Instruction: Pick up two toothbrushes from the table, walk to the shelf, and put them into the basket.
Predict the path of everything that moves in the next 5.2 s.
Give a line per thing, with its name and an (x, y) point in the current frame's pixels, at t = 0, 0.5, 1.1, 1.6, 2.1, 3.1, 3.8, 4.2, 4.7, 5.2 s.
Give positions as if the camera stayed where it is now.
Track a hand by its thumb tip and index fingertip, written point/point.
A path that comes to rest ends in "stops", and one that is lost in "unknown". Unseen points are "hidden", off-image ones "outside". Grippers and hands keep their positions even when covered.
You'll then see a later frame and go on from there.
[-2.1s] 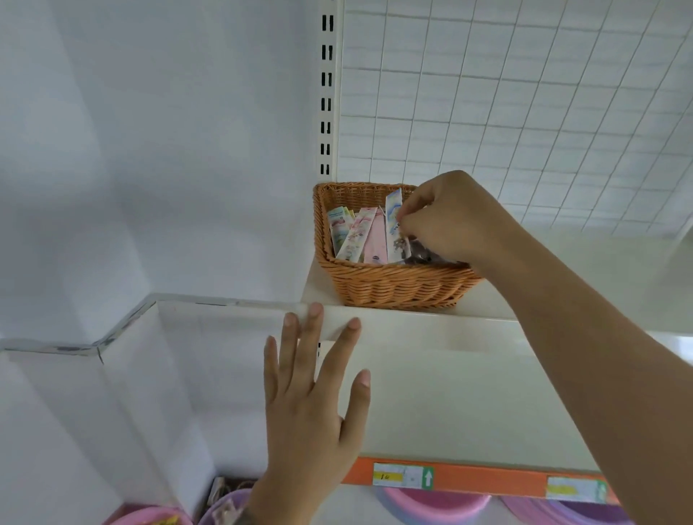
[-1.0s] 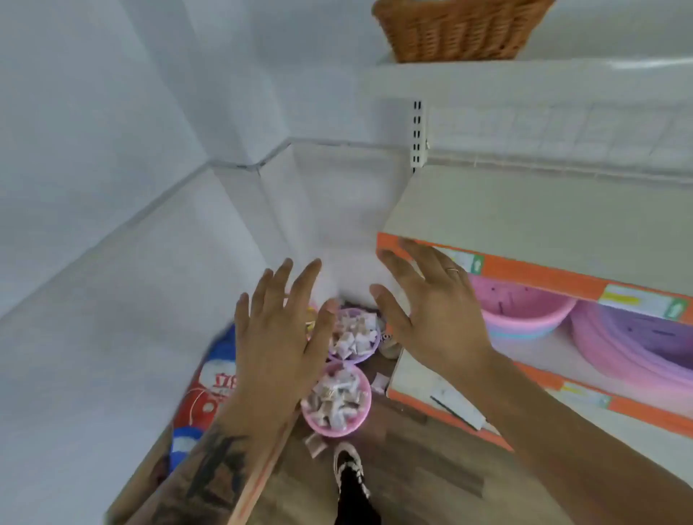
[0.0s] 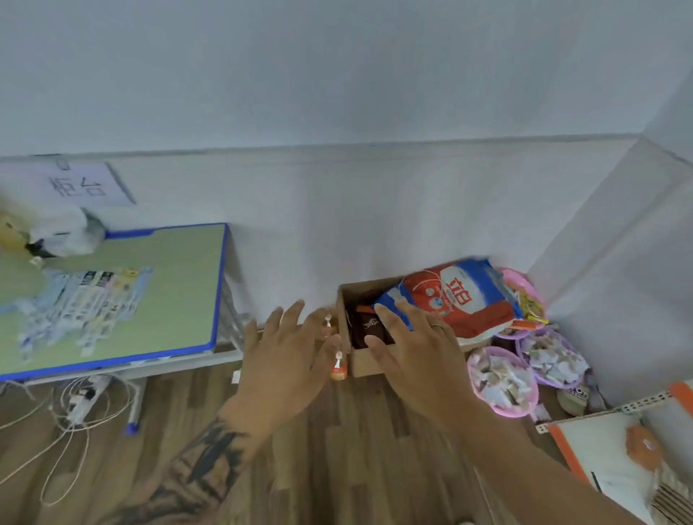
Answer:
pink toothbrush pack: hidden hidden (107, 297) (107, 297) (113, 293) (119, 273) (215, 304) (335, 362) (488, 444) (644, 358)
light blue toothbrush pack: hidden hidden (137, 292) (137, 292) (137, 292) (132, 282) (236, 299) (360, 402) (517, 503) (670, 391)
left hand: (334, 333)/(326, 304) (187, 339)/(184, 321) (108, 289)/(99, 278) (90, 300)/(87, 299) (102, 298)/(88, 307) (96, 287)/(85, 284) (195, 314)/(202, 302) (319, 387)/(320, 387) (475, 465)/(476, 475) (636, 364)/(641, 369)
right hand: (370, 340)/(382, 316) (212, 333)/(230, 310) (137, 273)/(152, 264) (132, 296)/(150, 289) (119, 300)/(128, 309) (122, 295)/(123, 296) (214, 322)/(209, 318) (331, 432)/(324, 429) (479, 518)/(474, 513) (632, 402)/(624, 396)

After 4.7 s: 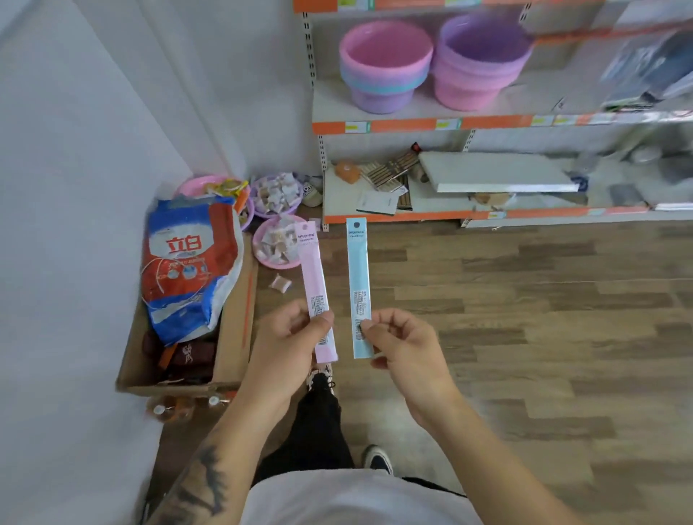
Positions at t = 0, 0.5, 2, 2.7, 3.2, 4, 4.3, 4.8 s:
pink toothbrush pack: (316, 291) (278, 131) outside outside outside outside outside outside
light blue toothbrush pack: (360, 288) (307, 135) outside outside outside stops
left hand: (329, 312)/(335, 315) (281, 142)/(287, 142) outside outside outside outside outside outside
right hand: (365, 324)/(361, 328) (308, 164)/(303, 166) outside outside outside outside outside outside

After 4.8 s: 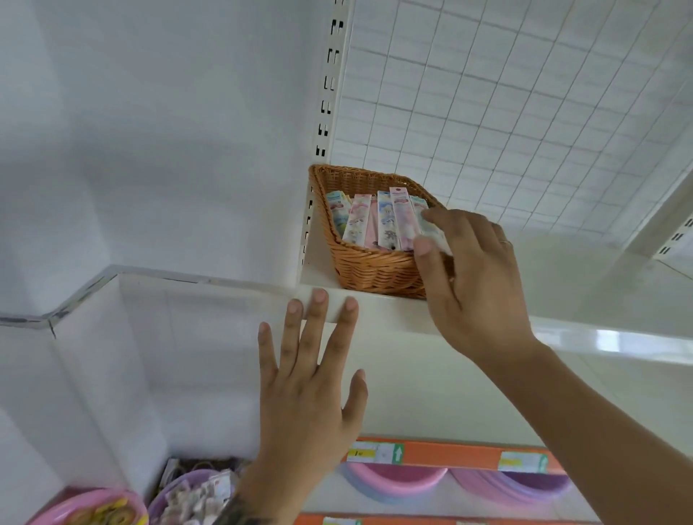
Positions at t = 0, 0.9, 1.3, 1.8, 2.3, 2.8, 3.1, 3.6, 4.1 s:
left hand: (355, 370)/(343, 302) outside unknown
right hand: (424, 238)/(427, 218) outside unknown

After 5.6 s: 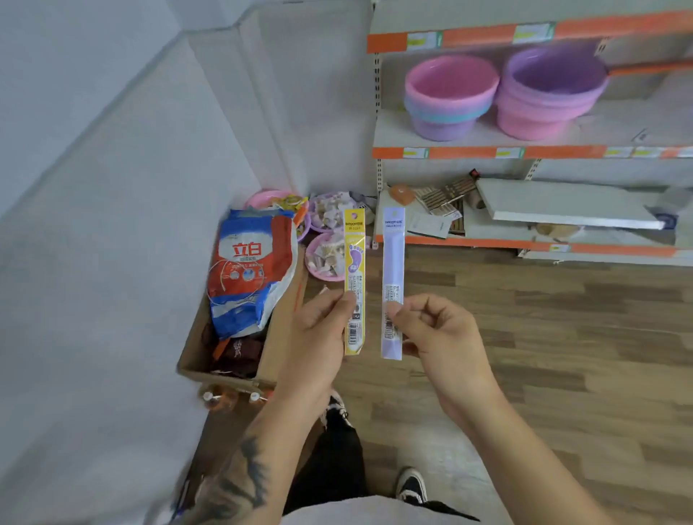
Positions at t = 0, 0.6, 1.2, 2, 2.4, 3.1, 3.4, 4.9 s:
yellow toothbrush pack with purple footprint: (354, 281) (409, 115) (398, 28) outside outside outside outside outside
lavender toothbrush pack: (393, 283) (437, 105) (416, 7) outside outside outside outside hidden
left hand: (352, 293)/(370, 291) (402, 122)/(410, 122) (391, 35)/(399, 34) outside outside outside outside outside
right hand: (387, 305)/(391, 318) (431, 123)/(428, 132) (414, 21)/(409, 31) outside outside outside outside outside

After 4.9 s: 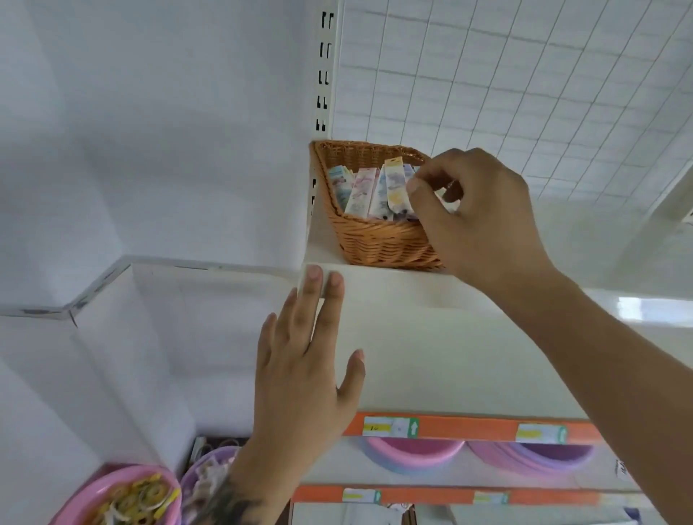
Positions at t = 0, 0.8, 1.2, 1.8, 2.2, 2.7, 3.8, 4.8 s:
left hand: (356, 350)/(329, 277) outside unknown
right hand: (418, 181)/(412, 183) outside unknown

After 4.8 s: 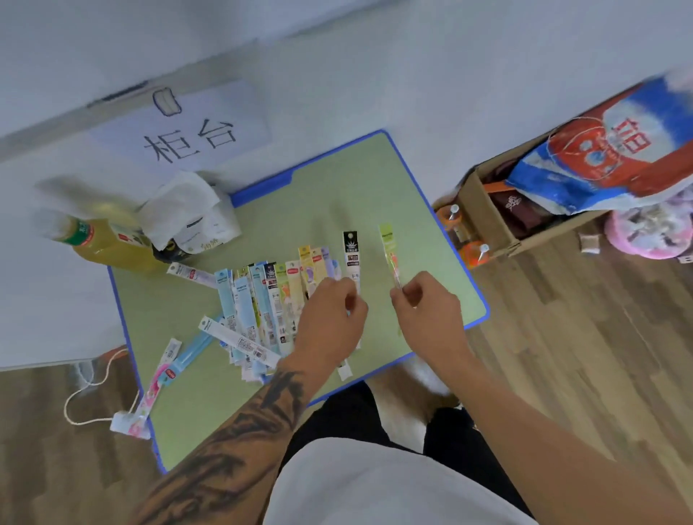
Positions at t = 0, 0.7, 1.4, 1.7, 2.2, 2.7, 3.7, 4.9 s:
black and white toothbrush pack: (353, 279) outside outside outside outside hidden hidden hidden
green toothbrush pack with orange footprint: (393, 268) outside outside outside hidden hidden hidden hidden
left hand: (357, 296)/(350, 308) outside outside outside outside unknown
right hand: (395, 289)/(405, 299) outside outside outside outside unknown

